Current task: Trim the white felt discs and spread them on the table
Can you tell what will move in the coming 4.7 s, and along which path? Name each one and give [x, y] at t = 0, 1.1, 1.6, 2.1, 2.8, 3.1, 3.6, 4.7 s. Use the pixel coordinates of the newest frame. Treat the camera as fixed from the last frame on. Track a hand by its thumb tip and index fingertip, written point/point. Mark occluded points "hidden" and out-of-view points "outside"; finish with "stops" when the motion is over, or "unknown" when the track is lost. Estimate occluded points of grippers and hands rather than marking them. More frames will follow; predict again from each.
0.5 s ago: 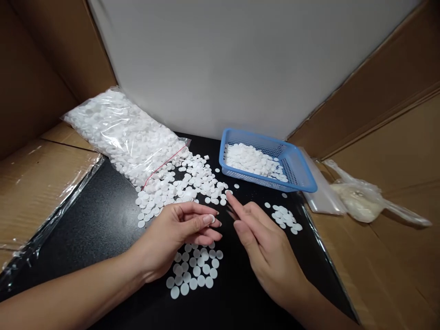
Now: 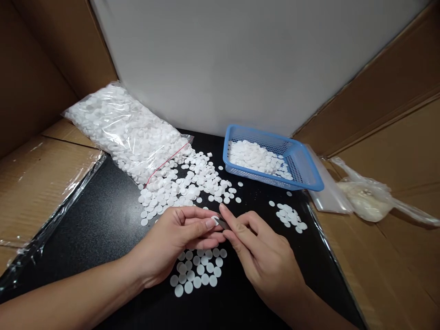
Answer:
small metal thread snips: [223, 224] [223, 228] [223, 229] hidden hidden hidden [215, 217] [217, 214]
white felt disc: [214, 221] [216, 227] [216, 228] [199, 224] [189, 230] hidden hidden hidden
white felt disc: hidden [205, 210] [205, 210] [205, 210] [205, 210] [205, 210] [199, 220] hidden
left hand: [223, 219]/[219, 219] [224, 223]/[218, 227] [225, 224]/[222, 230] [205, 226]/[200, 232] [179, 232]/[198, 232] [174, 235]/[191, 241] [173, 218]/[171, 220] [181, 223]/[187, 227]
right hand: [233, 230]/[219, 204] [234, 232]/[215, 211] [234, 234]/[215, 213] [277, 210]/[267, 195] [224, 224]/[214, 232] [214, 228]/[203, 237] [204, 221]/[207, 226] [205, 215]/[209, 224]

